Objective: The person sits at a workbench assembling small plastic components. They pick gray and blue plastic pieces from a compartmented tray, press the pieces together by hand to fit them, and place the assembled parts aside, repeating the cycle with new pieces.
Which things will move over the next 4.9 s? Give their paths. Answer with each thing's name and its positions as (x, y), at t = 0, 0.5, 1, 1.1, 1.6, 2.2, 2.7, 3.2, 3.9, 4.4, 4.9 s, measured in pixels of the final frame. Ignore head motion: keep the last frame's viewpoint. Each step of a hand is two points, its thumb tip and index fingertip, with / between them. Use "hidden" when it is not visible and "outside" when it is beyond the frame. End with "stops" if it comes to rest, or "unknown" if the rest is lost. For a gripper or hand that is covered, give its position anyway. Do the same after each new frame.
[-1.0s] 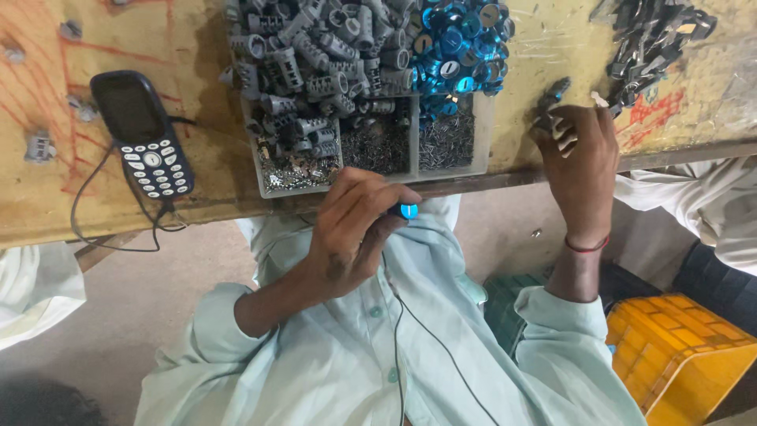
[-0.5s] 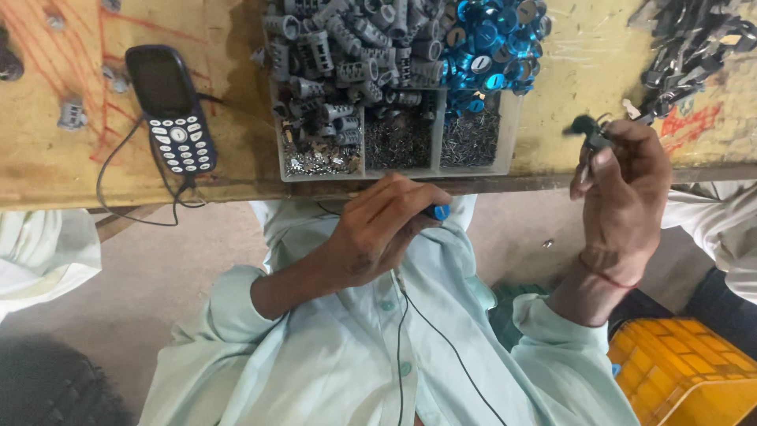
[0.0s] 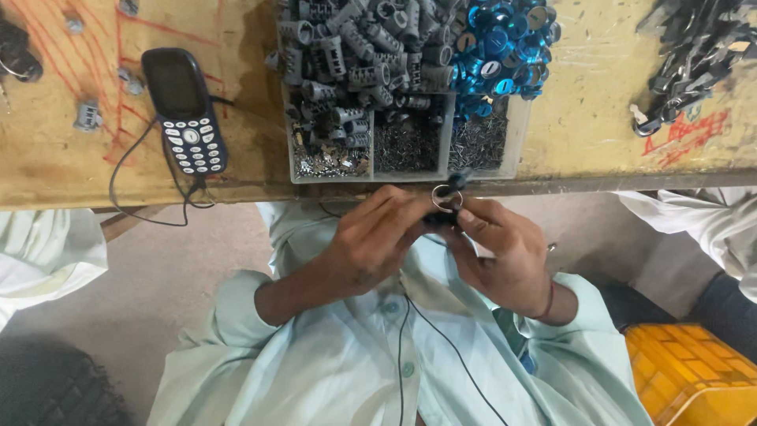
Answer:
left hand: (424, 224)/(437, 196) (374, 207)/(371, 203) (344, 179)/(344, 167) (351, 171)/(346, 163) (347, 173)/(347, 154) (421, 184)/(432, 165) (406, 172)/(413, 154) (418, 190)/(428, 167) (420, 188)/(419, 175) (418, 197)/(418, 184) (432, 186)/(437, 174)
right hand: (450, 233)/(461, 218) (469, 171)/(529, 100) (434, 155)/(434, 141) (433, 157)/(441, 149) (421, 158)/(432, 149) (444, 179)/(434, 179) (446, 168)/(449, 160) (446, 179)/(432, 181) (440, 174)/(427, 157) (487, 157)/(496, 150) (448, 189)/(460, 184)

